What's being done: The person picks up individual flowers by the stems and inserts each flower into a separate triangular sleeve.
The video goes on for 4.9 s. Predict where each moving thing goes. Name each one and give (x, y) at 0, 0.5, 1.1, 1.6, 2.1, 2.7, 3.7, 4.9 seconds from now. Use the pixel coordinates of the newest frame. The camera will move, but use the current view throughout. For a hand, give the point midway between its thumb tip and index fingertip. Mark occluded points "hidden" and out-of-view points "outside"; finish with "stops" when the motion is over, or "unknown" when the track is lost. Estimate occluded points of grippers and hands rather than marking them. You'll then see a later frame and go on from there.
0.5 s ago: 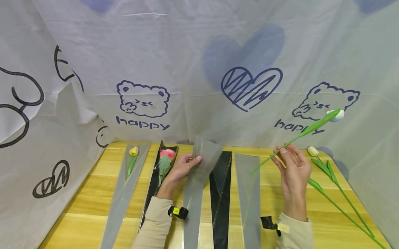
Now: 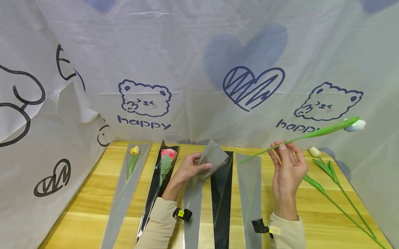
blue-white tulip: (299, 138) (297, 137) (265, 140) (251, 145) (249, 145) (244, 147) (229, 159) (226, 159)
left hand: (208, 159) (212, 162) (213, 162) (213, 160) (211, 158) (213, 161) stops
right hand: (276, 142) (270, 141) (248, 144) (238, 149) (239, 146) (239, 147) (226, 157) (247, 146)

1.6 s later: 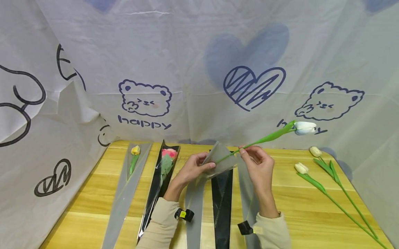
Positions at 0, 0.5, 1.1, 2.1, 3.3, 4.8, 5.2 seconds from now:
translucent gray sleeve: (197, 186) (196, 186) (196, 187) (194, 186) (195, 186) (205, 187) (206, 187)
blue-white tulip: (251, 145) (249, 145) (245, 147) (230, 159) (227, 159) (230, 164) (231, 164)
left hand: (213, 160) (211, 158) (213, 161) (215, 161) (216, 162) (215, 177) (219, 174)
right hand: (239, 149) (240, 146) (239, 147) (227, 157) (247, 146) (246, 150) (248, 151)

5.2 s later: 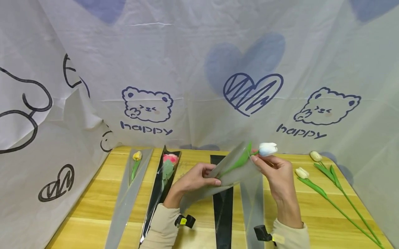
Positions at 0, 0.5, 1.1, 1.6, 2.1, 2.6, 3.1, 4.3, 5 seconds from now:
translucent gray sleeve: (207, 191) (208, 185) (209, 180) (216, 184) (221, 187) (219, 178) (226, 177) (230, 179) (222, 186)
blue-white tulip: (231, 168) (221, 167) (219, 155) (223, 158) (234, 157) (227, 149) (227, 149) (222, 156) (222, 160)
left hand: (219, 178) (217, 174) (216, 167) (220, 168) (220, 156) (213, 153) (214, 152) (210, 148) (207, 144)
right hand: (248, 155) (249, 155) (250, 148) (245, 152) (250, 148) (240, 150) (241, 147) (235, 151) (239, 148)

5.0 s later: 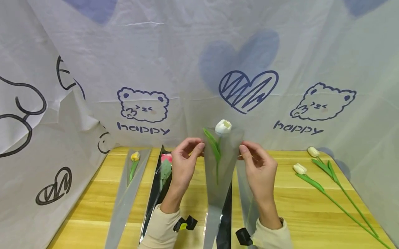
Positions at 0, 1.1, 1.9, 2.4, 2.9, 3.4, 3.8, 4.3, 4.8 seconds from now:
translucent gray sleeve: (219, 184) (219, 195) (223, 189) (214, 183) (210, 190) (208, 188) (203, 186) (210, 185) (217, 186)
blue-white tulip: (218, 158) (218, 161) (213, 162) (212, 164) (212, 165) (211, 166) (210, 162) (211, 161) (215, 160)
left hand: (203, 143) (208, 146) (199, 145) (200, 147) (201, 148) (199, 144) (198, 140) (198, 139) (209, 156)
right hand: (235, 146) (228, 146) (234, 144) (233, 143) (233, 138) (230, 143) (222, 160) (224, 147) (234, 144)

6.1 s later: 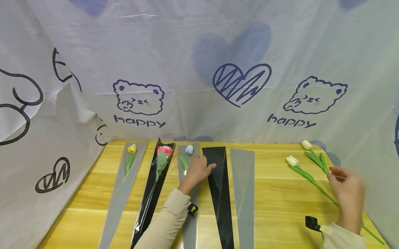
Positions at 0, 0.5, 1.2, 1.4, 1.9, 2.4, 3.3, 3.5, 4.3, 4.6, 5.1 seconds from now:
black triangular sleeve: (220, 192) (215, 191) (210, 185) (211, 186) (213, 180) (209, 181) (207, 181) stops
cream tulip: (325, 193) (322, 187) (312, 176) (309, 172) (285, 136) (273, 138) (295, 132) (295, 130) (278, 128) (270, 129) (257, 131)
left hand: (209, 163) (214, 167) (213, 162) (213, 159) (211, 152) (213, 156) (217, 156) stops
right hand: (321, 170) (314, 181) unknown

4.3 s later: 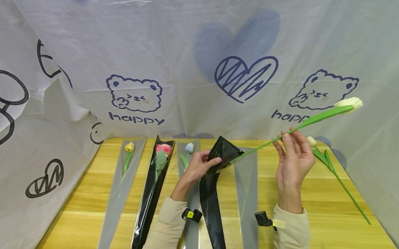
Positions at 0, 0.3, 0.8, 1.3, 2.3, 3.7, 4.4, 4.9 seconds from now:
black triangular sleeve: (209, 185) (208, 184) (209, 184) (209, 184) (206, 186) (201, 189) stops
cream tulip: (292, 131) (283, 132) (269, 134) (255, 137) (239, 148) (234, 155) stops
right hand: (281, 131) (274, 131) (262, 134) (250, 137) (237, 146) (232, 154) (256, 140) (255, 140)

